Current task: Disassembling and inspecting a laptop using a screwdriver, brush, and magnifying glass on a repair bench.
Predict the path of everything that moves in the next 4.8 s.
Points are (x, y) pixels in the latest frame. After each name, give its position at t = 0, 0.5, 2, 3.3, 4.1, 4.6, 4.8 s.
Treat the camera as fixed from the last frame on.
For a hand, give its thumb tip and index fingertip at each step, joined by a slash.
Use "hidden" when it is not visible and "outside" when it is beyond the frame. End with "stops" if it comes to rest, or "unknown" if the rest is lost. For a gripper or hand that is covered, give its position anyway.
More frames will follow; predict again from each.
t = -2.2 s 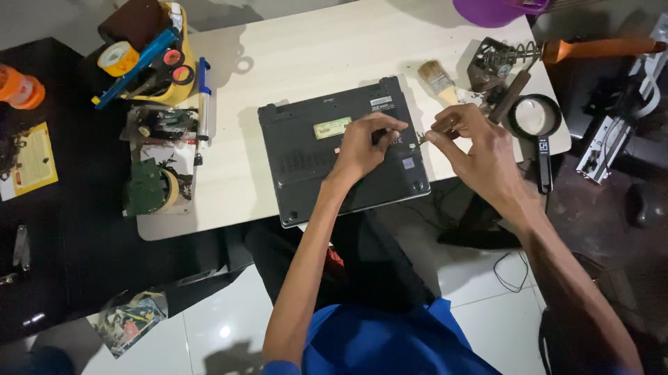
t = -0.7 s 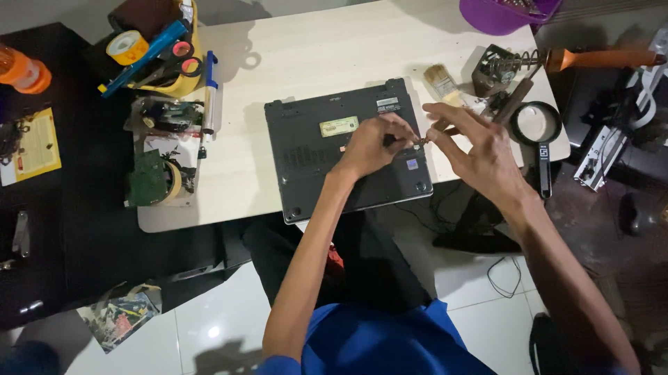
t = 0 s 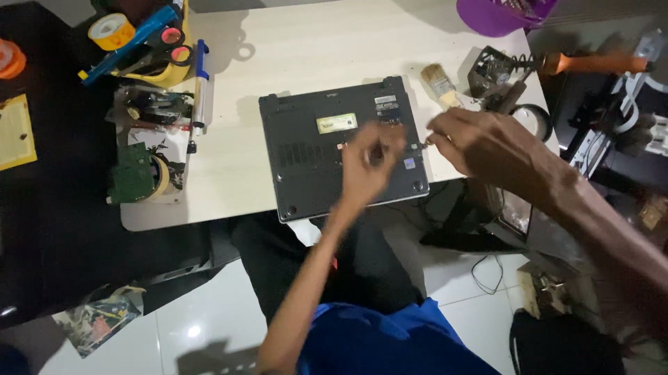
black laptop: (343, 149) (351, 156) (310, 123) (332, 90) (313, 94) (320, 94) (326, 96)
screwdriver with reddish-brown handle: (433, 143) (433, 156) (387, 179) (374, 206) (368, 199) (370, 195) (371, 194)
left hand: (398, 142)/(401, 147) (400, 203)/(412, 197) (330, 176)/(325, 167) (337, 173)/(336, 167) (328, 173)/(316, 146) (333, 178)/(329, 154) (330, 175)/(327, 157)
right hand: (440, 136)/(436, 132) (431, 154)/(448, 156) (391, 183)/(385, 184) (375, 199)/(379, 212) (368, 192)/(385, 207) (372, 193)/(368, 201) (371, 196)/(367, 200)

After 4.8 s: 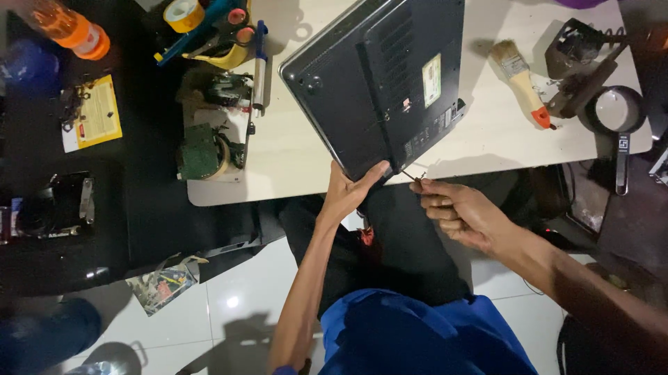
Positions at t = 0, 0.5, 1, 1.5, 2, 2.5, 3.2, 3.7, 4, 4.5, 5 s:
black laptop: (378, 81) (385, 85) (378, 87) (369, 88) (358, 86) (355, 87) (358, 90) (374, 82) (410, 71) (419, 55) (427, 77)
screwdriver with reddish-brown handle: (422, 184) (424, 186) (426, 188) (412, 184) (420, 190) (440, 201) (438, 200) (438, 196) (444, 202) (454, 178) (451, 184)
left hand: (382, 164)/(379, 146) (385, 166)/(387, 152) (387, 166)/(386, 152) (376, 167)/(375, 147) (377, 166)/(360, 139) (380, 155)/(349, 136) (381, 156)/(357, 139) (376, 160)/(365, 142) (385, 143)/(366, 160) (397, 109)/(376, 111) (404, 109)/(385, 106)
right hand: (422, 186)/(417, 190) (425, 183)/(437, 191) (416, 187)/(413, 204) (419, 198)/(415, 191) (424, 197)/(416, 188) (433, 206)/(424, 189) (427, 200)/(418, 187) (439, 197)/(423, 188) (446, 203)/(429, 196) (451, 180)/(434, 172) (454, 188)/(429, 179)

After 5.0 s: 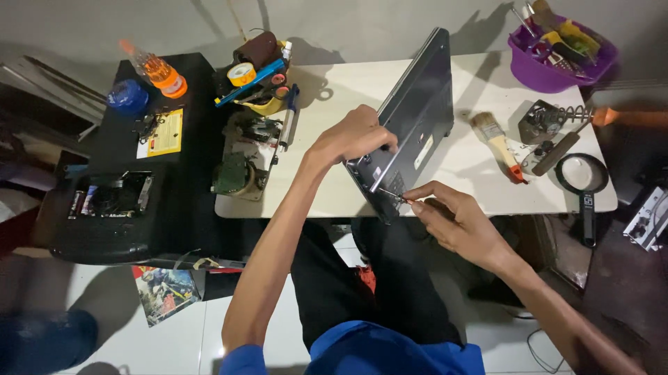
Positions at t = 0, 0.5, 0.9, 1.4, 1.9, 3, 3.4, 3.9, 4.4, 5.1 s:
black laptop: (409, 127) (395, 128) (391, 124) (396, 123) (391, 124) (403, 167) (406, 159) (399, 156) stops
screwdriver with reddish-brown handle: (420, 204) (408, 197) (402, 201) (395, 206) (389, 199) (396, 223) (381, 222) (378, 217) (372, 218) (364, 219)
left hand: (390, 148)/(378, 147) (327, 143)/(347, 148) (366, 159)/(365, 145) (365, 151)/(365, 110) (365, 157)/(364, 123) (371, 173)/(366, 159) (374, 179)/(365, 166) (373, 181)/(363, 170) (369, 182)/(360, 170) (364, 184)/(354, 173)
right hand: (421, 207)/(404, 200) (401, 198)/(389, 191) (403, 203)/(389, 199) (395, 198)/(380, 195) (388, 201)/(377, 191) (391, 228)/(384, 224) (382, 227)/(371, 221) (377, 221)/(367, 217) (381, 225)/(370, 216) (374, 223)/(373, 237)

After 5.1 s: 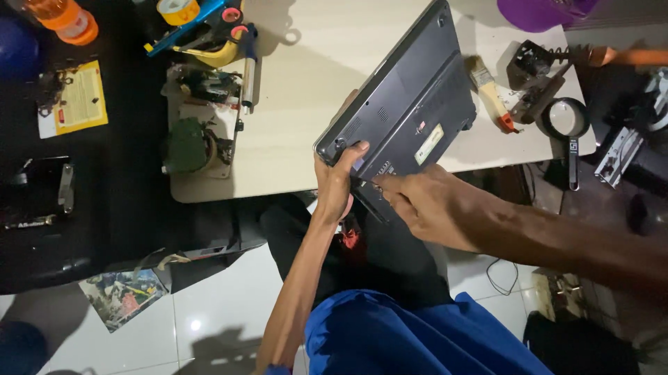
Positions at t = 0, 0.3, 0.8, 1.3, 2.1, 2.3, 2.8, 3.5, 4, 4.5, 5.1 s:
black laptop: (405, 109) (400, 113) (396, 116) (395, 115) (412, 113) (410, 112) (410, 109) (387, 124) stops
screwdriver with reddish-brown handle: (377, 186) (376, 188) (373, 188) (379, 190) (390, 193) (389, 192) (378, 183) (398, 196) (393, 235) (380, 245) (387, 236)
left hand: (370, 145)/(354, 132) (376, 145)/(363, 133) (373, 151)/(358, 139) (371, 160)/(358, 147) (394, 151)/(380, 94) (391, 155)/(384, 121) (379, 152)/(334, 140) (336, 145)/(329, 142) (339, 152)/(328, 150) (316, 162)/(307, 161) (316, 170)/(308, 164)
right hand: (391, 191)/(387, 206) (392, 203)/(384, 200) (413, 209)/(371, 182) (413, 197)/(364, 169) (410, 201)/(381, 191) (404, 198)/(384, 189) (412, 232)/(377, 185) (399, 211)/(385, 187) (384, 238)/(376, 206) (368, 244)/(356, 208) (375, 238)/(367, 198)

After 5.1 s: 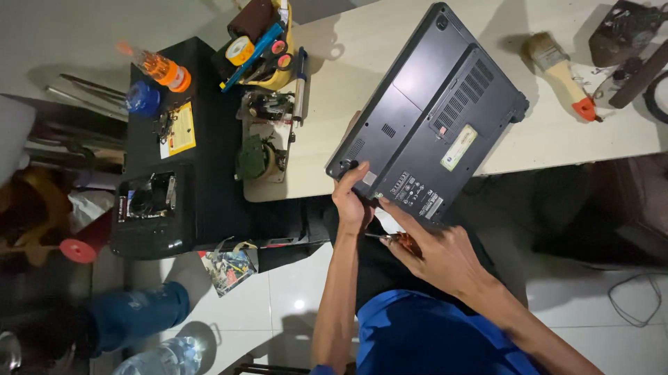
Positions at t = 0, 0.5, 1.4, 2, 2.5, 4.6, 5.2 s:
black laptop: (428, 120) (429, 121) (427, 122) (409, 134) (409, 136) (436, 127) (426, 135)
screwdriver with reddish-brown handle: (402, 241) (396, 242) (409, 240) (547, 136) (546, 126) (536, 127) (536, 127)
clear plastic cover with orange tip: (144, 59) (144, 59) (144, 59) (144, 59) (144, 59) (127, 66) (132, 67)
left hand: (359, 174)/(353, 169) (359, 175)/(355, 167) (355, 172)/(349, 165) (349, 164)/(348, 154) (345, 162)/(347, 153) (150, 56)/(136, 83) (195, 74)/(163, 78)
right hand: (392, 242)/(380, 204) (390, 243)/(377, 221) (393, 245)/(393, 231) (545, 151)/(552, 125) (541, 141)/(560, 123) (494, 191)/(503, 163) (485, 195)/(502, 160)

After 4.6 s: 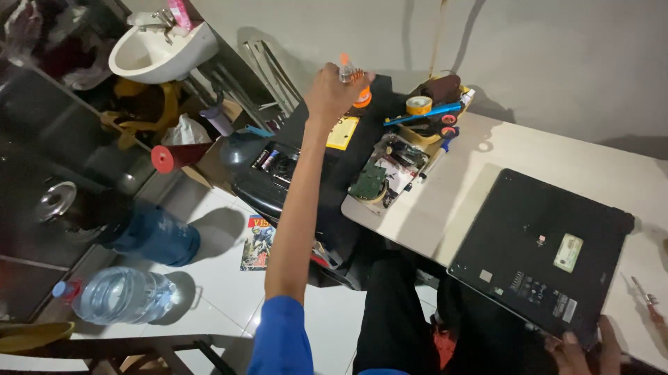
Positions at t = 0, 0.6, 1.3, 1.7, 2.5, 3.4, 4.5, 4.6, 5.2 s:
orange screwdriver bit holder: (360, 96) (356, 87) (434, 203) (443, 209) (450, 208) stops
left hand: (370, 74)/(340, 83) (372, 98)/(348, 88) (445, 218)/(431, 198) (452, 225)/(443, 198) (396, 181)/(398, 170) (396, 158)/(396, 159) (386, 201)/(375, 177) (381, 203)/(377, 179) (382, 199)/(381, 173)
right hand: (566, 343)/(589, 323) (565, 340)/(597, 319) (556, 355)/(593, 345) (476, 342)/(512, 325) (467, 346)/(507, 327) (473, 347)/(524, 325) stops

